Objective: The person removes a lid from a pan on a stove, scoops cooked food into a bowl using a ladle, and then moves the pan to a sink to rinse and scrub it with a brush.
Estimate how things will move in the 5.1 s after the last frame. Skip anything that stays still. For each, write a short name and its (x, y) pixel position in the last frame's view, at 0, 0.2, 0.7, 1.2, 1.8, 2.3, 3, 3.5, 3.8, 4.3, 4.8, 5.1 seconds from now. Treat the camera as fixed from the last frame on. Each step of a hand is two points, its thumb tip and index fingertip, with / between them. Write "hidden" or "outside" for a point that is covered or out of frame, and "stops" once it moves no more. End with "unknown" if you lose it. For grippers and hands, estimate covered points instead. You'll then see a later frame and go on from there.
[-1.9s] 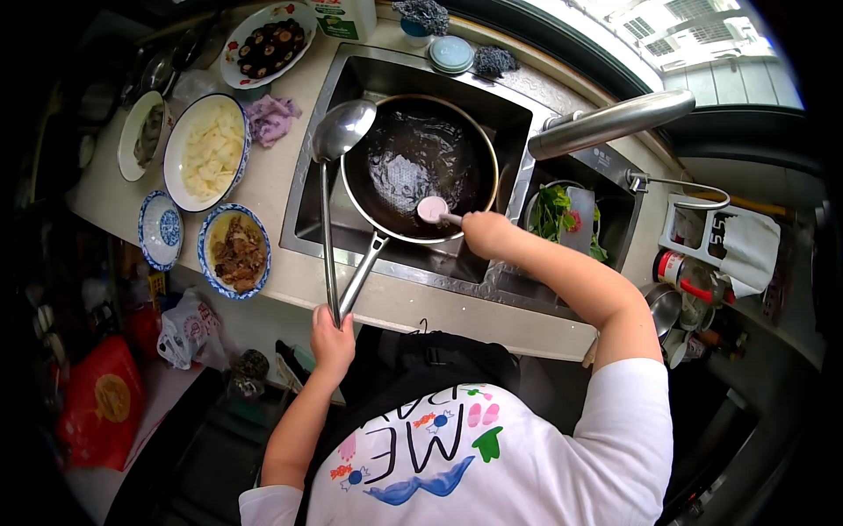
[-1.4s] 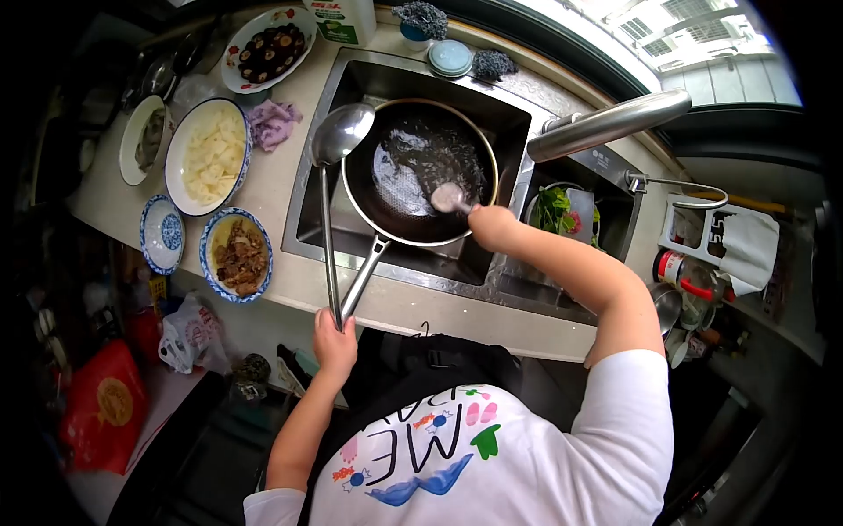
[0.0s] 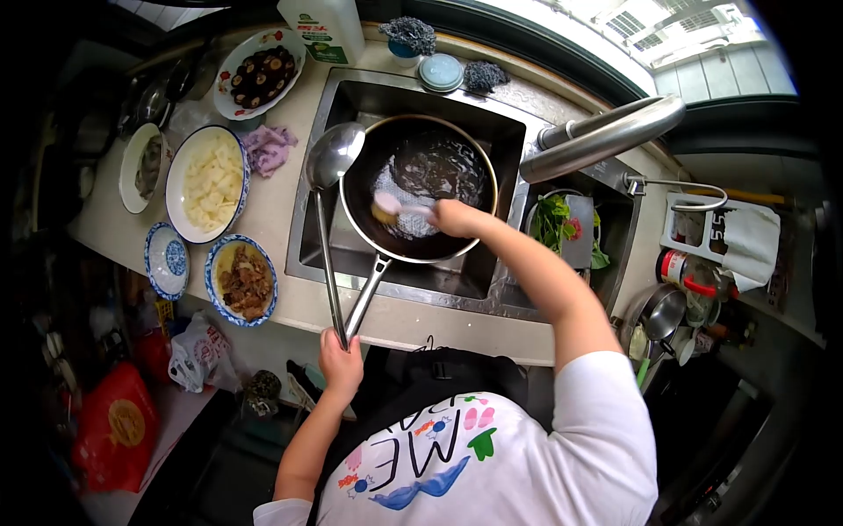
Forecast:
pink dish brush: (400, 208) (426, 160) (414, 165) (416, 157) (405, 156) (381, 172) (429, 159) (452, 237) (470, 157) (465, 160) (463, 157) (412, 231)
right hand: (430, 221)/(436, 218) (450, 184)/(454, 179) (436, 195)/(441, 189) (435, 187)/(442, 179) (430, 184)/(434, 181) (409, 192)/(412, 193) (450, 187)/(455, 180) (478, 257)/(475, 252) (492, 178)/(494, 169) (497, 191)/(490, 167) (496, 187)/(494, 174) (446, 246)/(447, 244)

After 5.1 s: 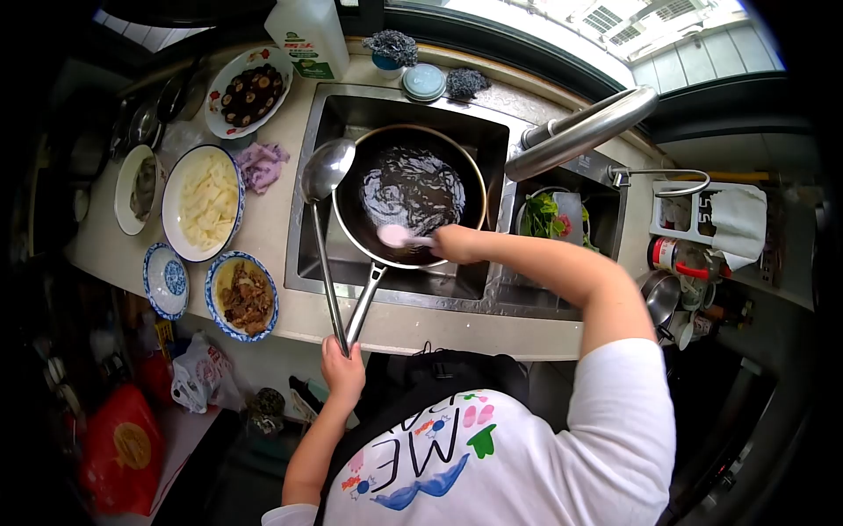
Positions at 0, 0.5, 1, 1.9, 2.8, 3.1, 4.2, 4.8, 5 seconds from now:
pink dish brush: (406, 238) (431, 237) (444, 236) (432, 248) (379, 211) (399, 174) (410, 224) (401, 185) (449, 203)
right hand: (439, 250)/(440, 248) (458, 254)/(451, 250) (464, 258)/(460, 254) (459, 264)/(459, 262) (407, 232)/(410, 230) (412, 204)/(416, 202) (433, 249)/(433, 246) (422, 210)/(424, 206) (459, 230)/(463, 225)

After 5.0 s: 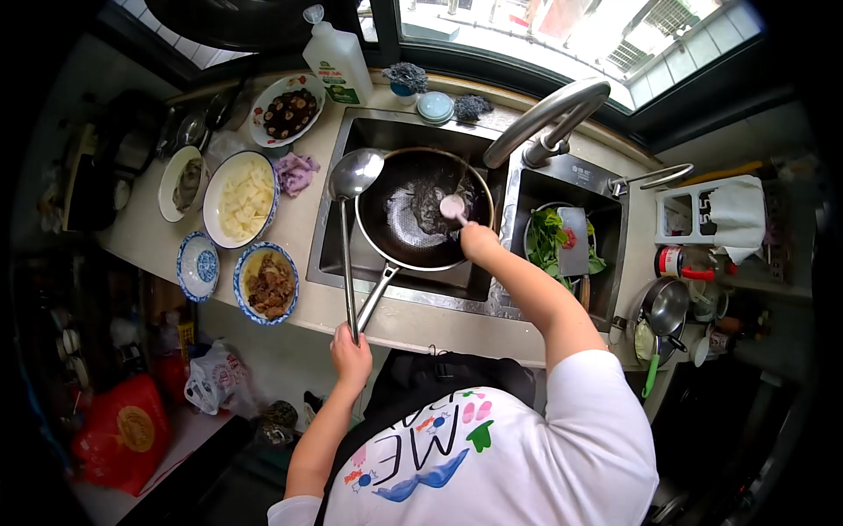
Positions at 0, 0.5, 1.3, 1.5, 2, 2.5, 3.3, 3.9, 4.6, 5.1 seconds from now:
black wok with steel handle: (424, 209) (425, 210) (423, 208) (424, 208) (398, 212) (398, 204) (420, 213) stops
long steel ladle: (344, 220) (349, 218) (473, 258) (475, 258) (488, 263) (490, 264) (467, 253) (433, 246) (394, 193) (396, 202)
pink dish brush: (458, 214) (469, 235) (493, 215) (494, 217) (508, 226) (507, 227) (479, 212) (457, 207) (459, 245) (457, 254)
left hand: (362, 335)/(353, 325) (361, 344)/(350, 329) (363, 314)/(368, 329) (377, 296)/(397, 314) (378, 348)/(373, 349) (380, 370)/(373, 363) (381, 329)/(377, 328) (435, 329)/(436, 327) (427, 327)/(411, 328) (429, 332)/(413, 333)
right hand: (467, 238)/(471, 234) (475, 261)/(482, 262) (473, 290)/(491, 280) (480, 295)/(494, 285) (492, 304)/(506, 293) (489, 304)/(506, 294) (459, 282)/(474, 273) (445, 263)/(442, 269) (575, 166)/(581, 151) (527, 225)/(535, 220)

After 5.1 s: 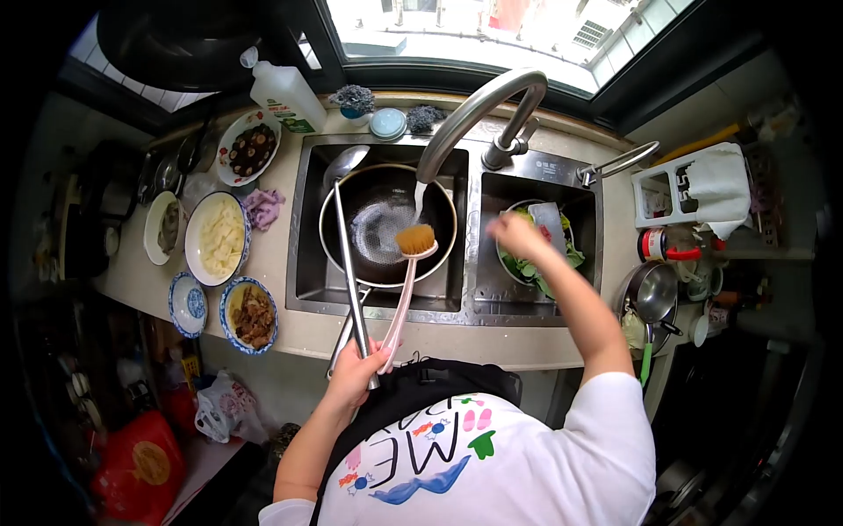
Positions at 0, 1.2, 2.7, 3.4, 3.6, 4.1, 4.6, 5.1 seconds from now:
long steel ladle: (344, 231) (385, 295) (399, 259) (386, 257) (343, 241) (326, 233) stops
pink dish brush: (410, 274) (427, 227) (484, 159) (459, 175) (415, 211) (371, 243) (363, 238) (366, 258)
left hand: (390, 352)/(375, 355) (363, 400)/(353, 405) (382, 373)/(372, 381) (370, 379)/(361, 388) (347, 370)/(338, 371) (341, 354)/(333, 346) (340, 351)/(333, 348) (346, 351)/(340, 348)
right hand: (489, 231)/(498, 224) (452, 246)/(461, 247) (527, 163)/(526, 146) (506, 184)/(505, 177) (446, 220)/(451, 217) (398, 258)/(404, 254) (390, 252)/(392, 249) (389, 265)/(400, 267)

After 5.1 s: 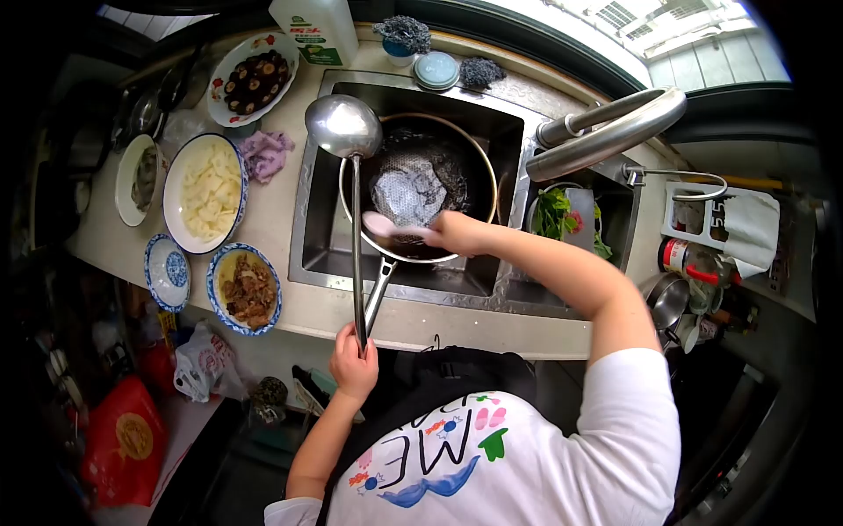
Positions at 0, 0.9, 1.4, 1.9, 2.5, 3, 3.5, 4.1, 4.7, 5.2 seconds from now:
long steel ladle: (356, 193) (335, 192) (331, 194) (335, 190) (337, 191) (335, 192) (335, 191) (332, 191) (333, 191) (338, 196)
pink dish brush: (399, 230) (378, 190) (441, 164) (417, 182) (442, 177) (451, 214) (417, 216) (382, 202) (390, 185) (409, 238)
right hand: (429, 242)/(438, 245) (399, 215)/(406, 217) (462, 189)/(464, 182) (440, 207)/(442, 204) (461, 199)/(466, 200) (479, 236)/(476, 226) (444, 235)/(450, 231) (412, 219)/(418, 221) (415, 205)/(419, 203) (434, 251)/(440, 253)

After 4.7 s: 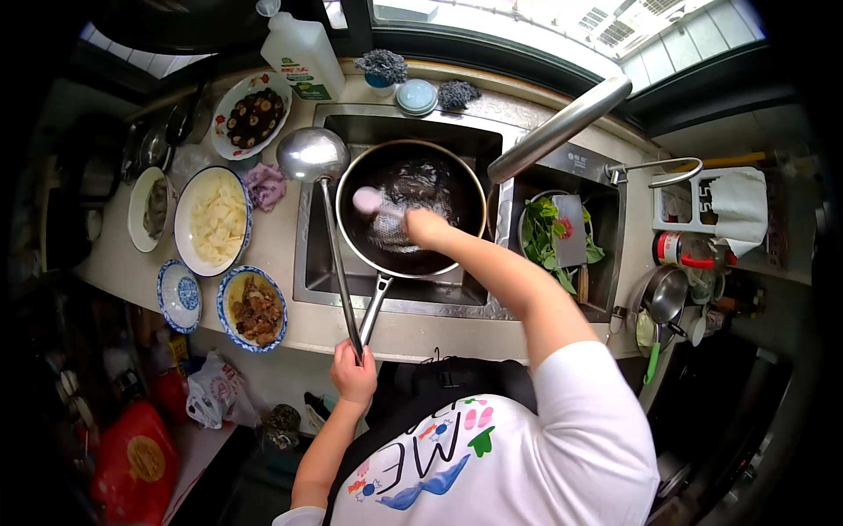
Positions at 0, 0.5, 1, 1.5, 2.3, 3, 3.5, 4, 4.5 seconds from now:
black wok with steel handle: (411, 209) (416, 215) (424, 220) (431, 217) (439, 217) (418, 218) (417, 219) (398, 237) (404, 230)
long steel ladle: (329, 214) (333, 218) (341, 223) (340, 236) (388, 244) (452, 258) (431, 272) (504, 302) (502, 282)
pink dish brush: (382, 206) (396, 247) (456, 234) (593, 174) (588, 152) stops
left hand: (367, 349)/(360, 351) (367, 351)/(360, 350) (368, 352)/(359, 352) (366, 364)/(358, 358) (405, 367)/(406, 358) (370, 336)/(378, 363) (400, 337)/(396, 348) (403, 397)/(397, 404) (403, 411)/(396, 408)
right hand: (407, 224)/(411, 222) (424, 263)/(431, 265) (482, 278)/(479, 273) (594, 207)/(583, 206) (567, 164)/(567, 177) (453, 293)/(452, 298) (470, 324)/(477, 329) (553, 365)/(556, 358) (529, 366)/(531, 346)

